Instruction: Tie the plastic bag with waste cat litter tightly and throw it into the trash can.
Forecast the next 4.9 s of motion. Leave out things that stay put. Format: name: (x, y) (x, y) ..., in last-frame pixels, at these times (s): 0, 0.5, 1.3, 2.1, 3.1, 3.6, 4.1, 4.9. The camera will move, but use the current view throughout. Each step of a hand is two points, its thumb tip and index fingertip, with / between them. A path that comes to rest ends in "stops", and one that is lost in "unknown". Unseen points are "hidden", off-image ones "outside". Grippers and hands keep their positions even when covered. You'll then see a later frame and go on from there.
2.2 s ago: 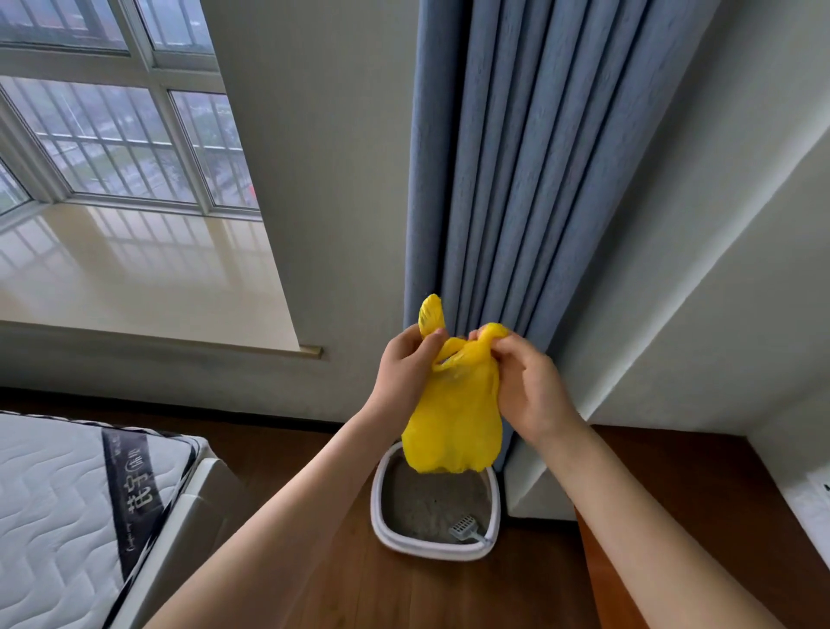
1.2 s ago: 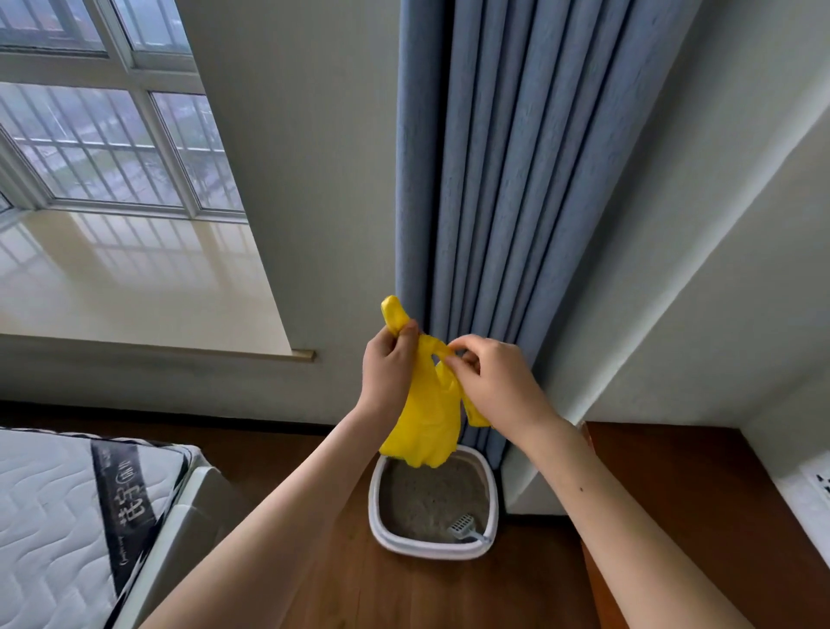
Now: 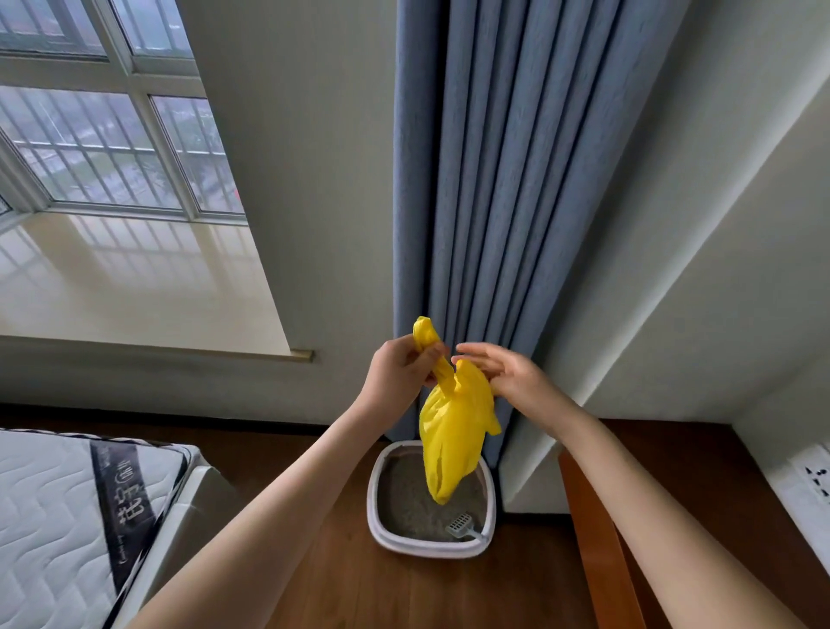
yellow plastic waste bag: (455, 421) (489, 404) (568, 392) outside hidden hidden hidden hidden
left hand: (439, 344)/(443, 357) (473, 373)/(462, 355) (529, 416)/(536, 390) outside unknown
right hand: (467, 380)/(455, 351) (483, 384)/(490, 376) (593, 371)/(606, 362) outside unknown

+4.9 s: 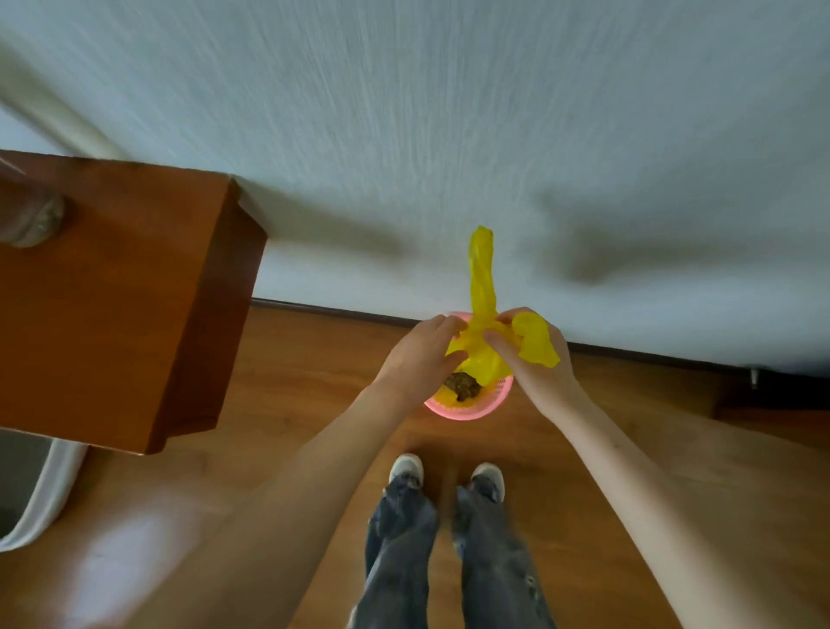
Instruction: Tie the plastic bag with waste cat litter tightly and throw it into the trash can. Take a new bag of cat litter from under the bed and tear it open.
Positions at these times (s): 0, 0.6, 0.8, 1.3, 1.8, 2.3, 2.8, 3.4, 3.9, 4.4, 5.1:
yellow plastic waste bag: (484, 348) (462, 370) (457, 373) (452, 373) (452, 369) (453, 373) (458, 382) (458, 382) (458, 382) hidden hidden
left hand: (466, 349)/(465, 323) (451, 369)/(455, 366) (451, 370)/(451, 371) (445, 372)/(447, 370) (453, 384)/(456, 369) (453, 380)/(451, 373) (457, 378)/(453, 353) (656, 368)/(606, 253) unknown
right hand: (482, 327)/(490, 326) (462, 366)/(463, 365) (457, 369)/(460, 367) (455, 371)/(455, 381) (457, 383)/(454, 368) (456, 380)/(452, 373) (467, 356)/(470, 345) (757, 296)/(693, 204) unknown

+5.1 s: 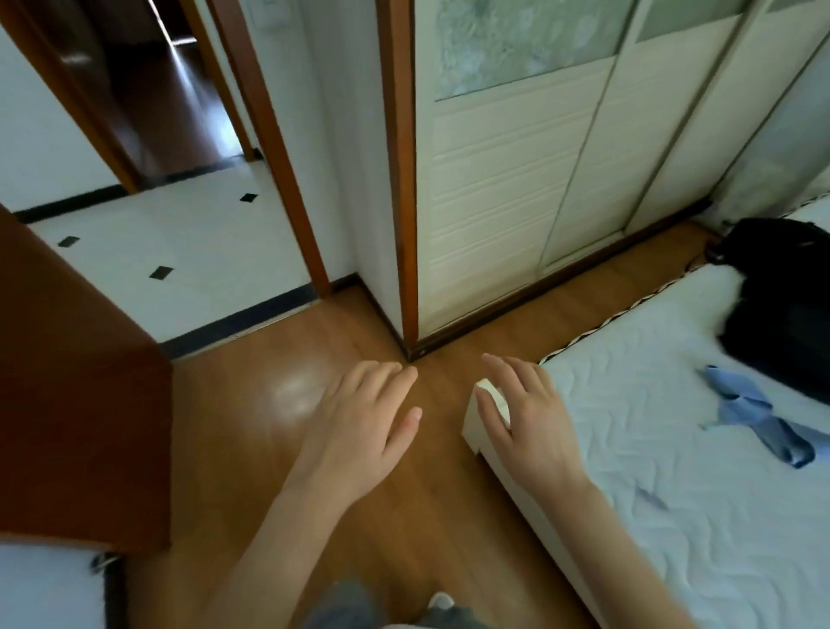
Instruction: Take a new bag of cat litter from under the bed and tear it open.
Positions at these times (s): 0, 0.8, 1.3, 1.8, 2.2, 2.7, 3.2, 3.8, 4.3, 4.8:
left hand: (416, 407)/(407, 386) (448, 182)/(458, 175) (531, 131)/(543, 141) (636, 120)/(641, 128) (710, 83)/(716, 88) (771, 64)/(769, 70) (817, 52)/(815, 59) outside outside (818, 101)/(812, 109)
right hand: (483, 388)/(481, 360) (477, 194)/(486, 188) (562, 149)/(573, 145) (669, 129)/(680, 137) (736, 95)/(748, 97) (804, 71)/(811, 74) outside outside outside outside

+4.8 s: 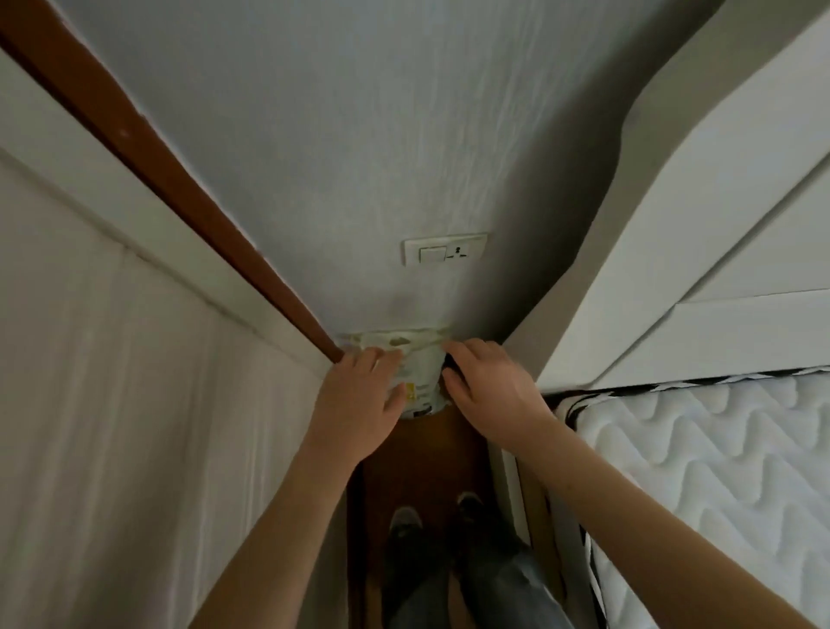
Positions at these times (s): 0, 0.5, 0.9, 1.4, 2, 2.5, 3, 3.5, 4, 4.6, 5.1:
white and yellow cat litter bag: (418, 376) (418, 376) (409, 373) (408, 380) (410, 393) (403, 397) (403, 397) (412, 407) (408, 408) (400, 411) (409, 407)
left hand: (404, 382)/(396, 359) (386, 355)/(383, 332) (384, 347)/(387, 328) (378, 373)/(381, 369) (378, 417)/(384, 419) (371, 427)/(380, 428) (375, 430)/(382, 424) (382, 420)/(390, 404) (373, 413)/(381, 406) (387, 402)/(374, 414) (400, 430)/(400, 391)
right hand: (445, 367)/(441, 343) (410, 349)/(408, 330) (422, 346)/(415, 328) (441, 378)/(432, 371) (436, 417)/(439, 416) (424, 389)/(414, 378) (416, 376)/(415, 377) (425, 384)/(426, 392) (425, 404)/(425, 406) (407, 417)/(411, 395) (421, 412)/(408, 383)

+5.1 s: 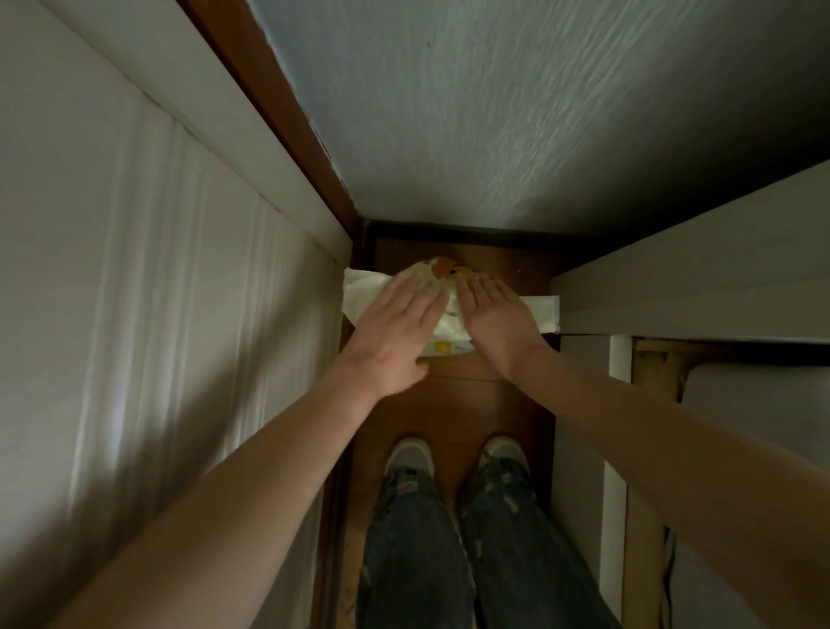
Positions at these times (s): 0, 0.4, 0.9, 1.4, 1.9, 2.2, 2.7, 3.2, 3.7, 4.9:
white and yellow cat litter bag: (446, 311) (444, 310) (453, 303) (474, 343) hidden hidden hidden hidden hidden hidden
left hand: (433, 353)/(446, 282) (391, 321)/(405, 309) (378, 335)/(396, 319) (408, 375)/(416, 360) unknown
right hand: (474, 327)/(460, 270) (506, 351)/(488, 342) (496, 314)/(484, 306) (545, 374)/(513, 339) unknown

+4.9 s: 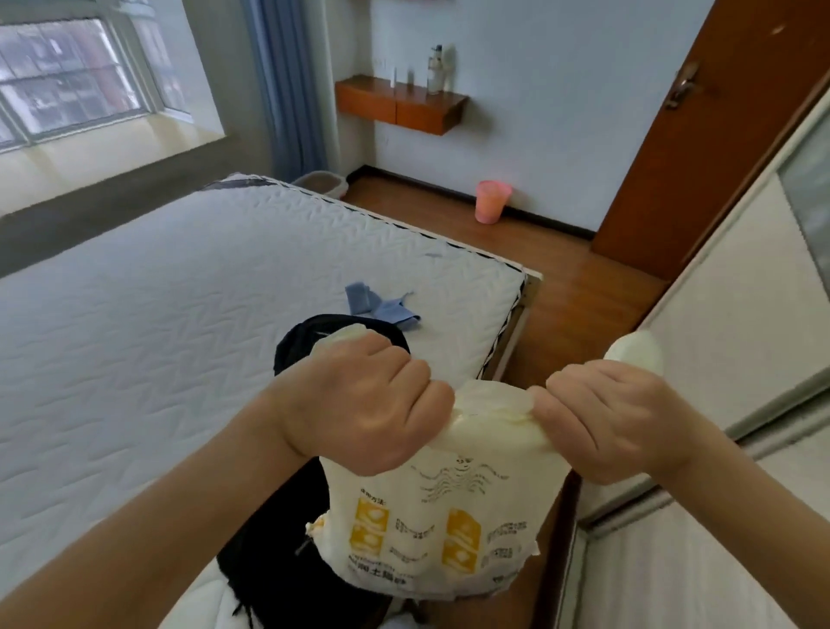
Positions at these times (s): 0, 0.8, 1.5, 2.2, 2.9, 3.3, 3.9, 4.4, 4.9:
white and yellow cat litter bag: (434, 493) (586, 264) (604, 203) (625, 149) (593, 122) (567, 109) (504, 99) (445, 87) (404, 77)
left hand: (411, 360)/(397, 403) (564, 201)/(555, 219) (597, 170)/(594, 178) (615, 124)/(607, 134) (584, 107)/(579, 114) (554, 104)/(552, 105) (491, 93)/(489, 97) (432, 82)/(432, 84) (391, 70)/(391, 75)
right hand: (524, 390)/(531, 394) (616, 238)/(626, 236) (630, 195)/(635, 195) (639, 141)/(643, 142) (601, 119)/(603, 117) (568, 103)/(570, 100) (502, 89)/(501, 92) (444, 78)/(443, 81) (401, 71)/(401, 73)

